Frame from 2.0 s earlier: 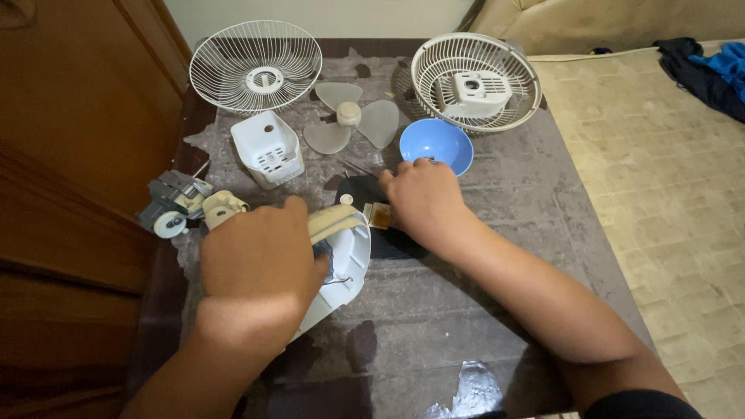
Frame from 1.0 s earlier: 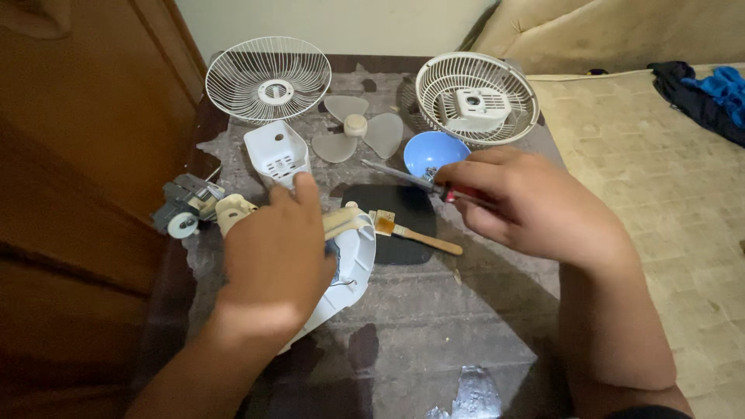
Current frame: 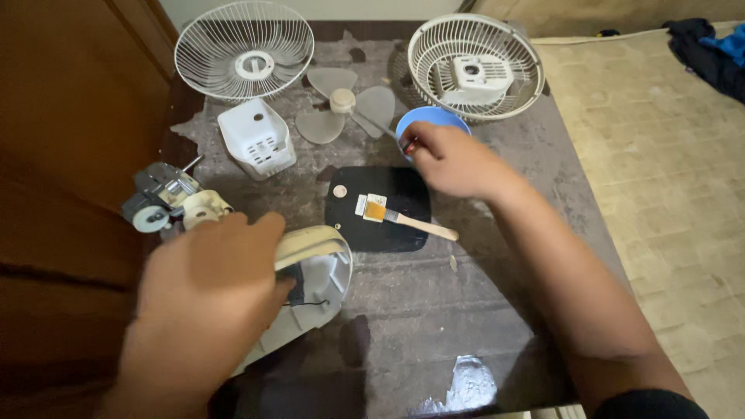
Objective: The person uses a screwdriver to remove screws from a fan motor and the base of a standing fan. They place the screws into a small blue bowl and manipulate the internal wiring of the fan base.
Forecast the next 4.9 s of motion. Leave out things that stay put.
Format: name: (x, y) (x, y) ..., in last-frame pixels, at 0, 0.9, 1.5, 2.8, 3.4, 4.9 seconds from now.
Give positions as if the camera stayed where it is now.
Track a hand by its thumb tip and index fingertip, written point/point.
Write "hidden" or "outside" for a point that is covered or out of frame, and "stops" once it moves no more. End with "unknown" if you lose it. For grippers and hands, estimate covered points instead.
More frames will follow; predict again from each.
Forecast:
screwdriver with American flag handle: (402, 141) (329, 210) (386, 156) (394, 212) (409, 201) (434, 217)
cream plastic fan base with wiring: (296, 283) (304, 275) (306, 288) (253, 351) stops
small metal screw: (338, 226) hidden hidden hidden hidden (331, 212)
left hand: (292, 287)/(279, 244) (294, 285)/(283, 249) (309, 298)/(289, 249) (320, 223)/(317, 215) (298, 201)/(297, 171) (327, 219)/(320, 218)
right hand: (416, 152)/(404, 147) (327, 232)/(329, 208) (359, 181)/(372, 169) (393, 191)/(366, 205) (423, 218)/(413, 204) (448, 235)/(435, 218)

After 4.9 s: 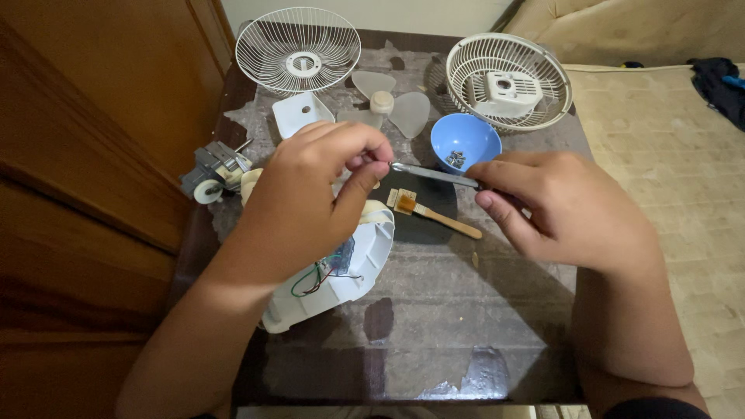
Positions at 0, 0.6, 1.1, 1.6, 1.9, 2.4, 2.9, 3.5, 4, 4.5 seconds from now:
screwdriver with American flag handle: (471, 183) (470, 184) (464, 193) (448, 268) (437, 281) (459, 230) (462, 229) (444, 242) stops
cream plastic fan base with wiring: (326, 258) (326, 258) (326, 258) (334, 263) (347, 234) (359, 223) stops
left hand: (391, 165)/(385, 164) (389, 171)/(383, 168) (395, 179)/(383, 153) (344, 246)/(326, 216) (362, 197)/(339, 191) (372, 185)/(345, 181) (372, 184)/(343, 178) stops
right hand: (483, 199)/(473, 184) (482, 200)/(474, 183) (460, 211)/(455, 198) (459, 282)/(440, 274) (467, 317)/(430, 271) (538, 285)/(454, 212) (534, 267)/(480, 226) (502, 265)/(456, 236) (514, 261)/(466, 236) (505, 253)/(464, 226)

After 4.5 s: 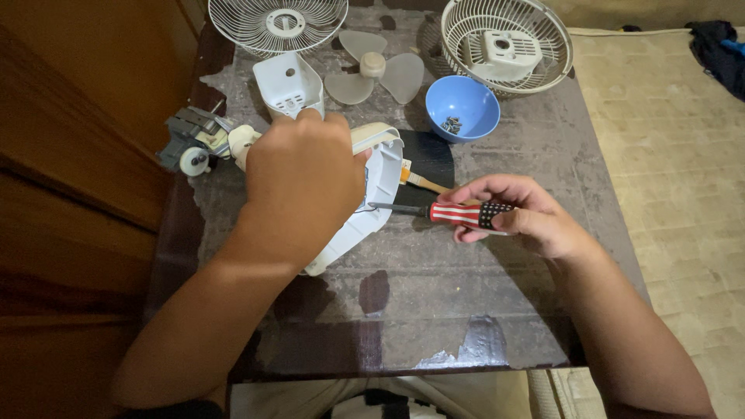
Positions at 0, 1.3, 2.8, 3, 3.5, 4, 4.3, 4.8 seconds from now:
screwdriver with American flag handle: (440, 212) (443, 195) (443, 187) (444, 187) (446, 187) (458, 185) (477, 178) (538, 156)
cream plastic fan base with wiring: (350, 198) (350, 198) (352, 198) (351, 197) (353, 198) (353, 198) (352, 201) (324, 181)
left hand: (367, 159)/(332, 146) (369, 159)/(336, 147) (369, 159)/(338, 147) (368, 160)/(337, 148) (371, 159)/(340, 146) (369, 162)/(338, 146) (373, 161)/(345, 142) (428, 202)/(401, 146)
right hand: (501, 226)/(459, 199) (484, 205)/(465, 178) (493, 182)/(464, 166) (492, 178)/(466, 163) (492, 177)/(469, 164) (516, 172)/(486, 161) (556, 167)/(515, 158) (649, 146)/(577, 151)

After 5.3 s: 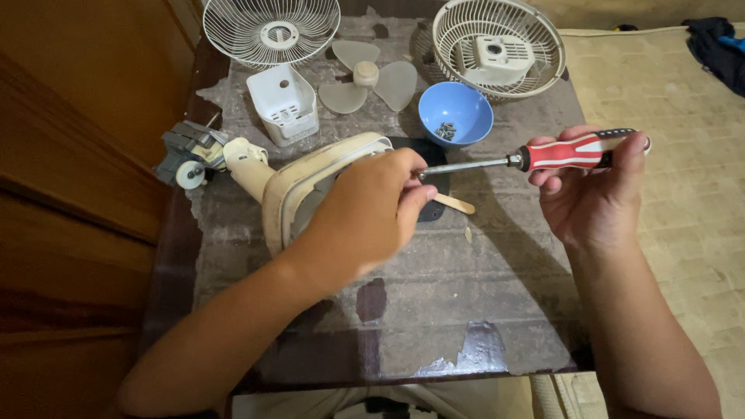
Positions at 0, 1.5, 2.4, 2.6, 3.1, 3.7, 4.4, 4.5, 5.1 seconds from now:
screwdriver with American flag handle: (532, 157) (498, 176) (447, 198) (444, 197) (436, 208) (432, 208) (436, 202) (436, 201) (450, 201)
cream plastic fan base with wiring: (312, 191) (339, 207) (322, 212) (322, 212) (322, 212) (324, 212) (314, 199) stops
small metal screw: (419, 175) (382, 180) (348, 171) (346, 171) (345, 171) hidden hidden hidden hidden
left hand: (434, 186)/(425, 172) (369, 187)/(346, 175) (338, 148)/(319, 144) (340, 149)/(320, 145) (339, 151)/(317, 151) (341, 147)/(322, 144) (344, 214)/(334, 177) (345, 212)/(335, 175) (347, 204)/(341, 182)
right hand: (651, 144)/(574, 151) (577, 178)/(540, 164) (492, 222)/(481, 191) (489, 224)/(477, 192) (469, 244)/(471, 208) (461, 245)/(465, 208) (469, 230)/(467, 199) (470, 230)/(468, 197) (495, 227)/(483, 197)

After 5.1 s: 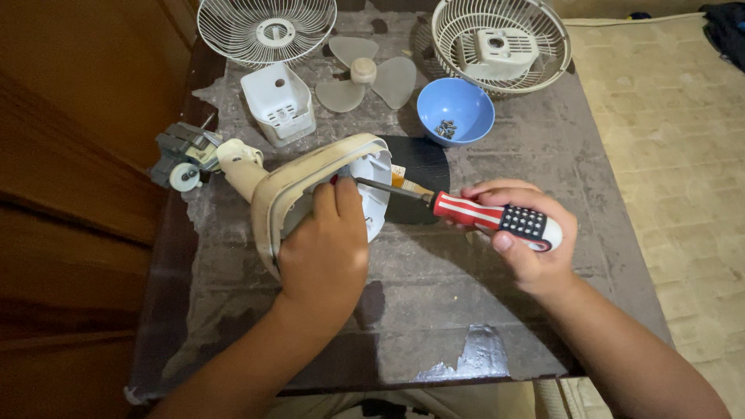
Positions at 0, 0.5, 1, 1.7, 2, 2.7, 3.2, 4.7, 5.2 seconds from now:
screwdriver with American flag handle: (452, 207) (458, 206) (420, 233) (423, 226) (438, 230) (463, 238) (464, 242) (456, 240) (456, 232)
small metal screw: hidden hidden hidden hidden (355, 229) (363, 246) (364, 250) hidden (358, 238)
left hand: (346, 208)/(340, 186) (363, 255)/(352, 253) (356, 271)/(354, 253) (341, 254)/(333, 228) (360, 256)/(339, 233) (370, 257)/(362, 245) (371, 261)/(357, 257) (358, 254)/(356, 239) (362, 250)/(360, 229)
right hand: (499, 235)/(486, 203) (506, 217)/(489, 195) (448, 248)/(443, 224) (453, 242)/(446, 218) (473, 243)/(463, 218) (521, 246)/(492, 220) (521, 255)/(498, 230) (499, 254)/(472, 243) (497, 235)/(467, 224)

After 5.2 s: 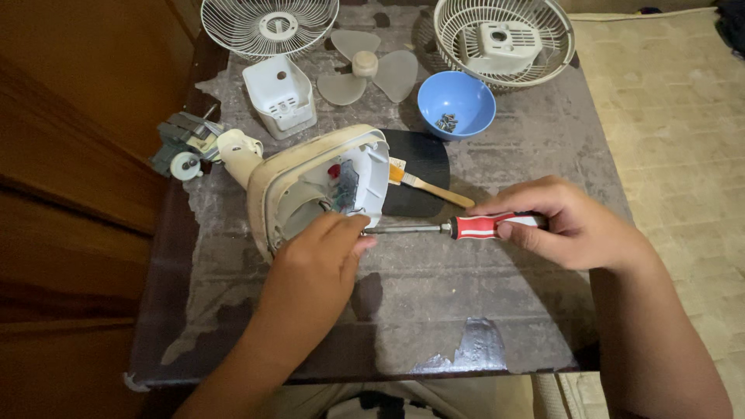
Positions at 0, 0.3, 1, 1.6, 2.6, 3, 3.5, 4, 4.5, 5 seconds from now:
screwdriver with American flag handle: (462, 227) (463, 228) (460, 202) (453, 202) (439, 200) (437, 203) (432, 209) stops
small metal screw: (363, 232) (360, 229) (362, 174) (355, 170) (349, 165) stops
left hand: (367, 244)/(365, 222) (374, 238)/(359, 210) (363, 232)/(356, 201) (352, 225)/(351, 181) (368, 229)/(354, 183) stops
right hand: (503, 230)/(473, 218) (505, 230)/(476, 218) (500, 214)/(479, 197) (488, 216)/(471, 195) (467, 215)/(453, 196) (467, 217)/(454, 197) (461, 224)/(447, 207) stops

